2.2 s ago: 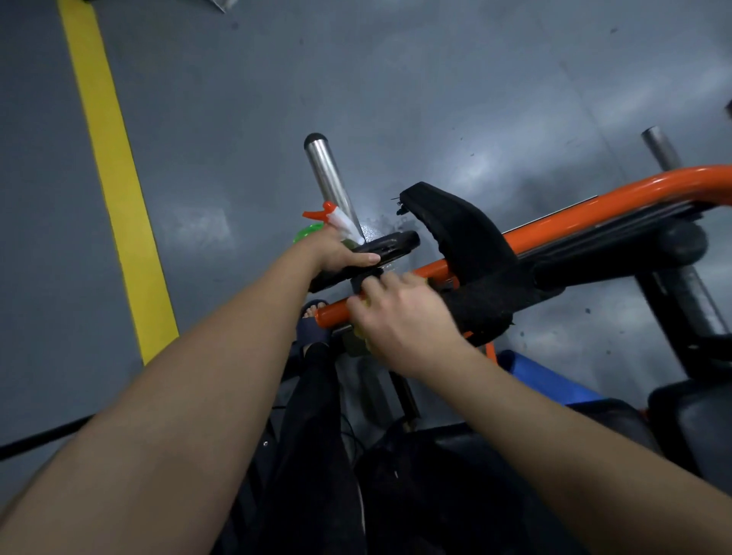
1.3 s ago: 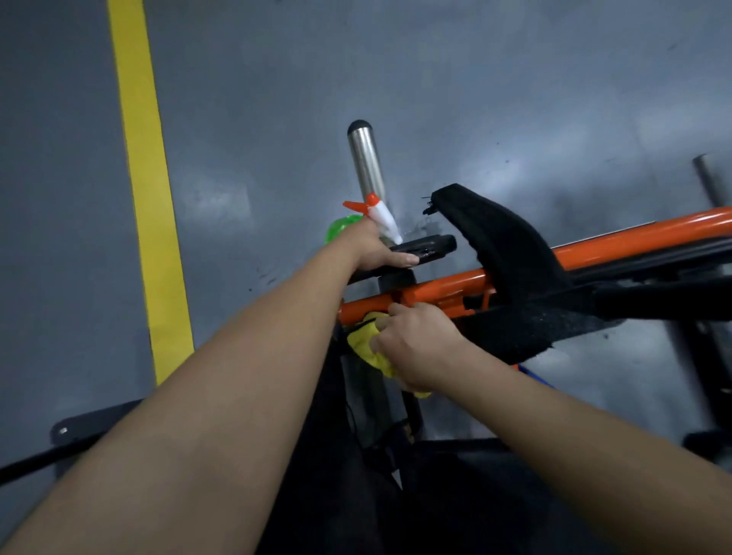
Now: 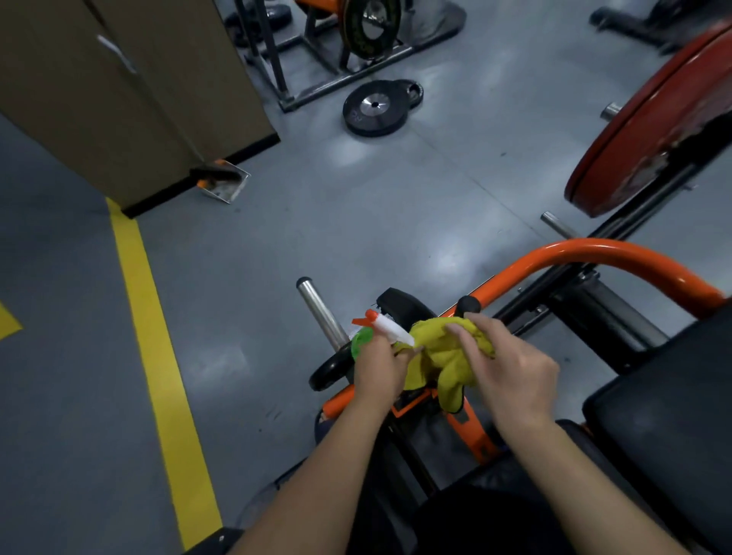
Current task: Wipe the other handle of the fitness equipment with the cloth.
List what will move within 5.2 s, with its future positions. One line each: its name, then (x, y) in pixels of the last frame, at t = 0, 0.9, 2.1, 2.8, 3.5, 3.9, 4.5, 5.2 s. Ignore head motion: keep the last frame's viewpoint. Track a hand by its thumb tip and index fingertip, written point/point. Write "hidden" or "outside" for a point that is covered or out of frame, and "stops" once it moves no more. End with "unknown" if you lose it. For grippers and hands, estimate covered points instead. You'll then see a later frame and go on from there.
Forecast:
yellow cloth with dark backing: (441, 357) (469, 335) (457, 342) (457, 314) (454, 326) (406, 333) (362, 363) (281, 326)
green spray bottle: (367, 339) (391, 312) (397, 336) (395, 323) (374, 342) (338, 360) (337, 320) (155, 363)
left hand: (419, 347)/(398, 341) (491, 325)/(465, 310) (464, 366)/(451, 341) (426, 318)/(434, 325) (416, 358)/(391, 349) (371, 343)/(354, 345) (357, 338)/(353, 349) (149, 274)/(192, 318)
right hand: (457, 325)/(472, 317) (497, 279)/(499, 305) (439, 355)/(452, 325) (452, 345)/(440, 294) (436, 317)/(434, 313) (414, 326)/(423, 305) (347, 316)/(378, 317) (256, 266)/(278, 281)

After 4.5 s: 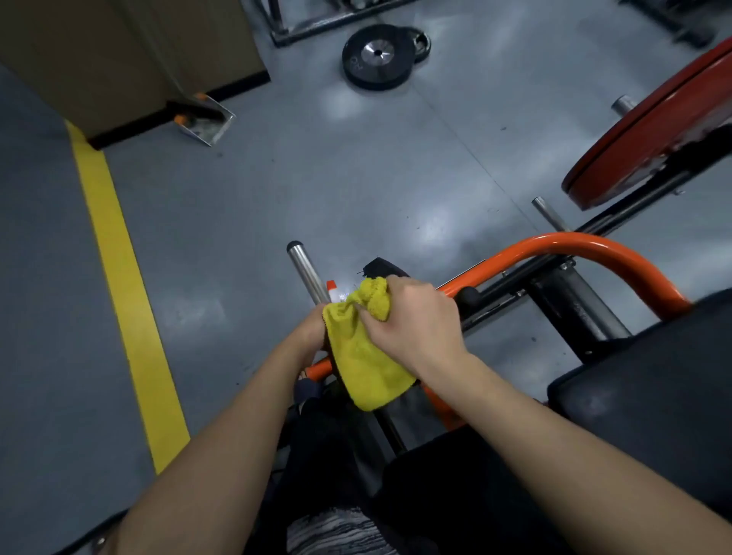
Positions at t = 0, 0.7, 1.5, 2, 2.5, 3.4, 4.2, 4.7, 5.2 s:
yellow cloth with dark backing: (366, 347) (292, 308) (186, 184) (164, 156) (163, 146) (233, 242) (156, 207) (145, 198) (173, 210)
green spray bottle: (336, 295) (160, 335) (174, 146) (259, 174) (261, 162) (268, 375) (201, 350) (182, 312) (214, 350)
left hand: (354, 315)/(351, 326) (156, 246)/(194, 288) (184, 170)/(205, 180) (167, 138)/(186, 169) (171, 133)/(182, 160) (253, 226)/(262, 228) (172, 194)/(185, 197) (161, 186)/(176, 185) (183, 203)/(205, 198)
right hand: (355, 299)/(385, 303) (271, 246)/(291, 262) (217, 186)/(196, 177) (255, 203)/(231, 197) (254, 198)/(237, 174) (295, 327)/(286, 341) (229, 313)/(238, 330) (212, 274)/(208, 280) (245, 310)/(249, 318)

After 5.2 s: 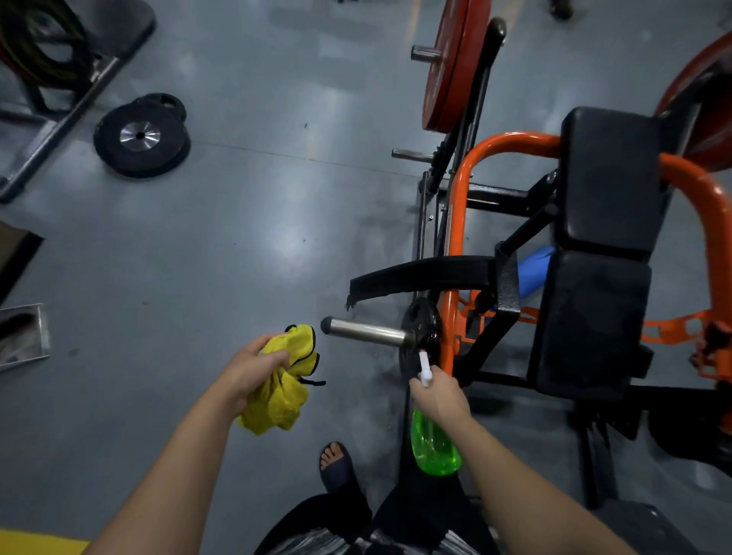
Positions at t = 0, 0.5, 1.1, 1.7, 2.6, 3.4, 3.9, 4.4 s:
yellow cloth with dark backing: (281, 381) (389, 321) (428, 299) (412, 330) (435, 319) (418, 327) (415, 316) (429, 320)
green spray bottle: (433, 435) (521, 320) (529, 262) stops
left hand: (286, 365)/(293, 343) (392, 310)/(400, 291) (430, 292)/(434, 270) (408, 313)/(426, 291) (418, 297)/(404, 299) (359, 247)/(369, 244) (356, 251)/(369, 247) (417, 272)/(423, 275)
right hand: (416, 383)/(419, 387) (530, 285)/(531, 286) (509, 258)/(549, 255) (410, 318)/(404, 324) (461, 295)/(480, 288) (416, 314)/(446, 305) (412, 309)/(430, 307) (418, 320)/(445, 319)

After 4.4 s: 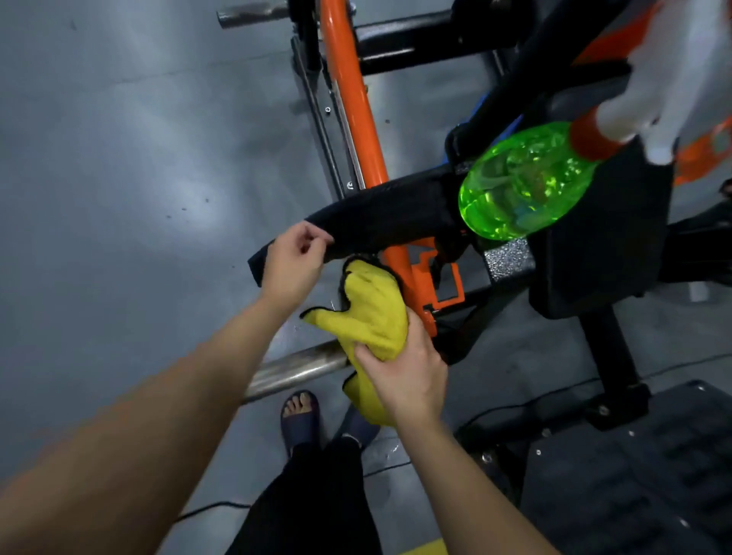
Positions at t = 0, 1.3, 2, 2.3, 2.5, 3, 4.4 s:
yellow cloth with dark backing: (372, 326) (383, 309) (382, 356) (375, 337) (382, 347) (382, 378) (382, 365)
small glossy black weight plate: (375, 332) (366, 331) (373, 316) (376, 321) (378, 324) (382, 332) hidden
left hand: (320, 243)/(332, 245) (354, 267)/(355, 275) (364, 256)/(370, 261) (389, 275)/(403, 275) (408, 284)/(416, 283) (408, 286)/(412, 297) (429, 305)/(406, 310)
right hand: (353, 341)/(397, 306) (363, 329)/(386, 303) (376, 359)/(397, 352) (359, 315)/(395, 296) (368, 366)/(412, 339) (372, 395)/(417, 369) (370, 366)/(394, 356)

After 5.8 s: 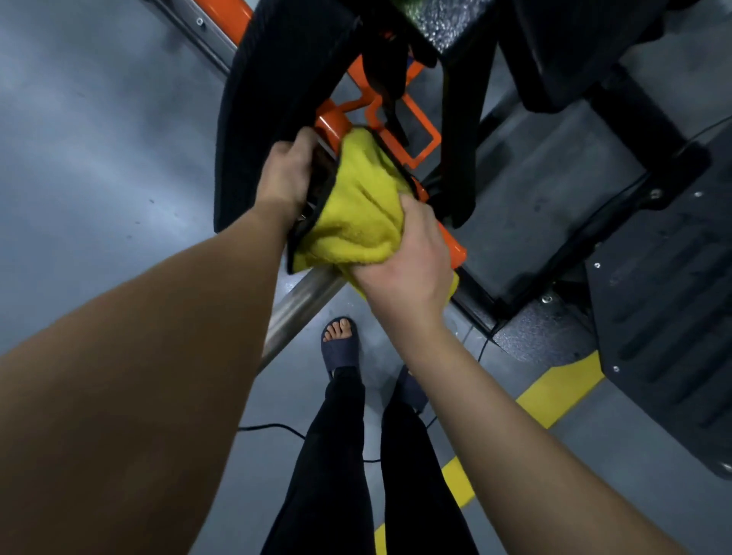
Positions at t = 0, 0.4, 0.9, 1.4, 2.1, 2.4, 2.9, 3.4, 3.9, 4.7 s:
yellow cloth with dark backing: (357, 212) (401, 281) (372, 249) (410, 296) (406, 282) (395, 268) (351, 220) (382, 258) (407, 267) (405, 281)
small glossy black weight plate: (349, 217) (368, 225) (371, 230) (374, 234) (369, 226) (359, 221) (358, 221) (356, 221) (360, 220) (373, 242)
left hand: (320, 130)/(328, 167) (314, 133)/(335, 175) (396, 155)/(393, 168) (376, 146)/(380, 160) (337, 139)/(340, 180) (336, 138)/(333, 165) (344, 140)/(357, 164) (343, 161)/(347, 170) (322, 168)/(331, 173) (389, 152)/(369, 186)
right hand: (339, 244)/(381, 203) (388, 294)/(409, 272) (372, 231)/(385, 213) (408, 305)/(417, 292) (398, 304)/(415, 304) (392, 285)/(397, 269) (340, 226)/(354, 205) (379, 253)/(387, 249) (411, 285)/(411, 288) (397, 301)/(406, 303)

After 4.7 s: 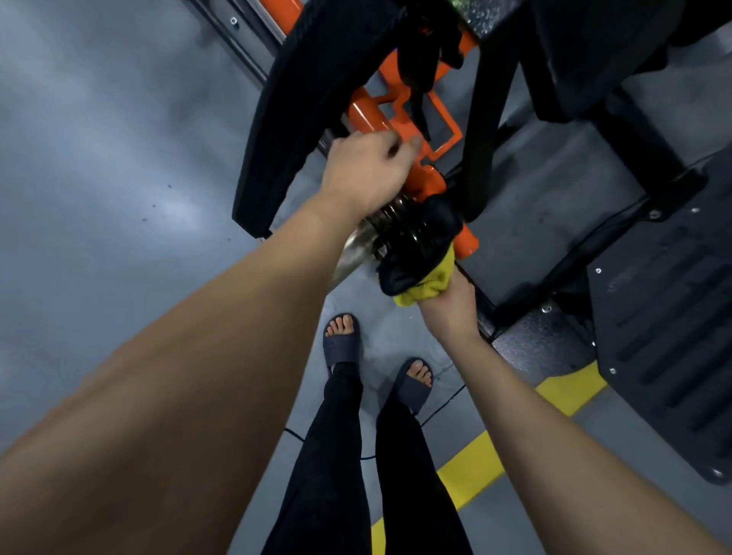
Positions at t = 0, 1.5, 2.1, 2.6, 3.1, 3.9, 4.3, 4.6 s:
yellow cloth with dark backing: (421, 261) (421, 251) (398, 218) (433, 260) (409, 285) (399, 226) (368, 218) (348, 220)
small glossy black weight plate: (395, 220) (389, 212) (384, 195) (356, 197) (356, 197) hidden hidden hidden
left hand: (418, 134)/(395, 167) (385, 138)/(388, 133) (376, 150)/(390, 153) (385, 178)/(417, 214) (447, 250)/(406, 228) (386, 148)/(385, 136) (396, 113)/(396, 154) (329, 143)/(338, 164)
right hand: (413, 278)/(420, 283) (409, 263)/(445, 214) (391, 223)/(402, 217) (448, 196)/(456, 204) (429, 282)/(497, 236) (408, 179)/(485, 166) (352, 225)/(414, 170) (334, 194)/(361, 120)

